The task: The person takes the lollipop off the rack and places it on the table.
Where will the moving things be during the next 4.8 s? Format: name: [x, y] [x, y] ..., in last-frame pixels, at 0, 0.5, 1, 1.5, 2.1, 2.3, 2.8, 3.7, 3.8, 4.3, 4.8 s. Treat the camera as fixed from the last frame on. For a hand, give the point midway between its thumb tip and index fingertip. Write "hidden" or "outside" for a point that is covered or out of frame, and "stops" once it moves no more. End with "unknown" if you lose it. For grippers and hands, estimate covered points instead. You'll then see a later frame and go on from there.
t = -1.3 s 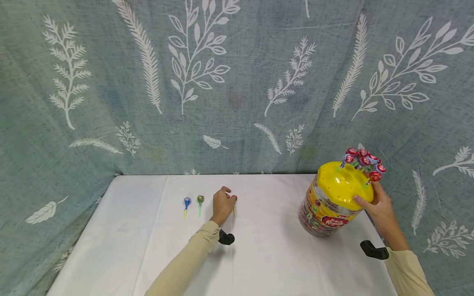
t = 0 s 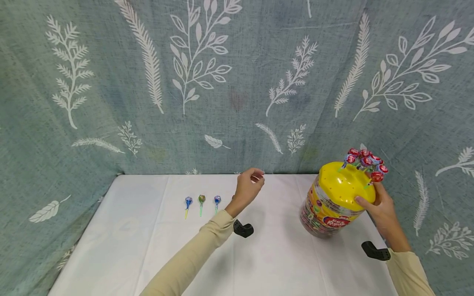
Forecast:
blue lollipop with green stick: [350, 160] [350, 160] [350, 160] [350, 160] [349, 159] [348, 157] [343, 148] [302, 159] [299, 161] [283, 166] [270, 176]
left hand: [255, 176] [280, 168] [310, 162] [335, 159] [338, 159] [337, 157] [333, 149] [294, 160] [290, 161] [275, 166] [263, 176]

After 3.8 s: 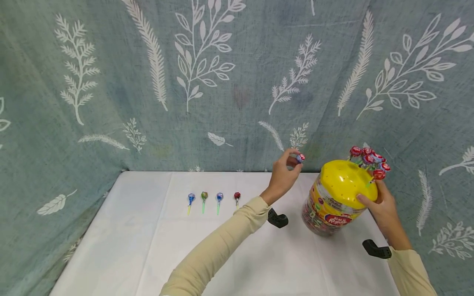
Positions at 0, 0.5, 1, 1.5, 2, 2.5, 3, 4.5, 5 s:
blue lollipop with green stick: [301, 159] [285, 164] [272, 173] [264, 183] [256, 192] [252, 197] stops
left hand: [292, 158] [277, 164] [265, 173] [256, 182] [248, 191] [244, 197] [245, 199] [259, 174] [276, 170]

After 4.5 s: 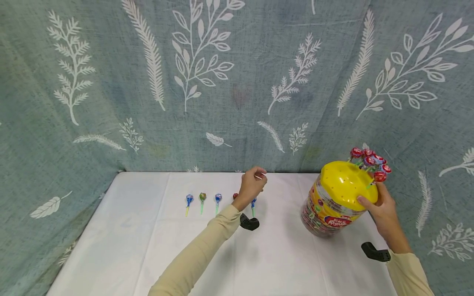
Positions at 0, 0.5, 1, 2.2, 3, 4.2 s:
red lollipop with green stick: [380, 177] [380, 177] [380, 177] [379, 176] [363, 165] [314, 170]
left hand: [258, 175] [275, 171] [309, 170] [370, 177] [354, 165] [307, 170]

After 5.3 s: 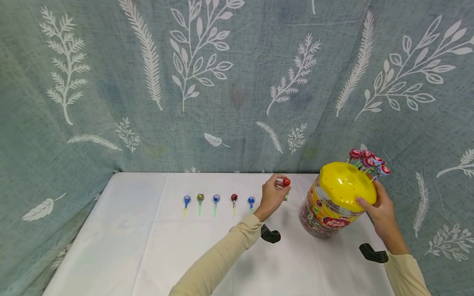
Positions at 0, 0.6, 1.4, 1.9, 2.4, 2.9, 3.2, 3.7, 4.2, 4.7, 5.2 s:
red lollipop with green stick: [286, 183] [275, 188] [267, 198] stops
left hand: [280, 182] [268, 187] [260, 198] [259, 200] [256, 194] [263, 186] [269, 181] [286, 170] [311, 161] [331, 156] [341, 156]

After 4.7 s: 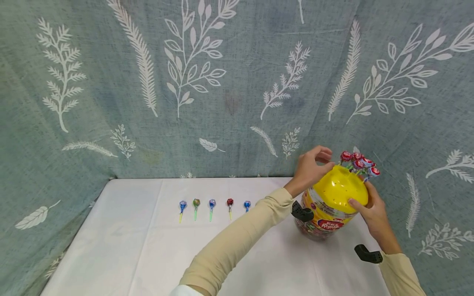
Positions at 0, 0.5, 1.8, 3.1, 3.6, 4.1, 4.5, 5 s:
dark red lollipop with yellow stick: [346, 156] [346, 157] [316, 154] [246, 187] [226, 200] [206, 211] [191, 220] [179, 232]
left hand: [323, 158] [332, 159] [303, 156] [239, 188] [219, 201] [199, 212] [185, 222] [172, 233]

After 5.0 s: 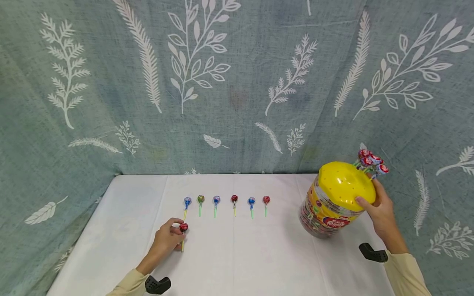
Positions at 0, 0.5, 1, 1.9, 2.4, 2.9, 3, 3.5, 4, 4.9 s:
left hand: [177, 228] [176, 230] [177, 222] [213, 205] [247, 192] [283, 175] [286, 174] [301, 166] [322, 161] [349, 163]

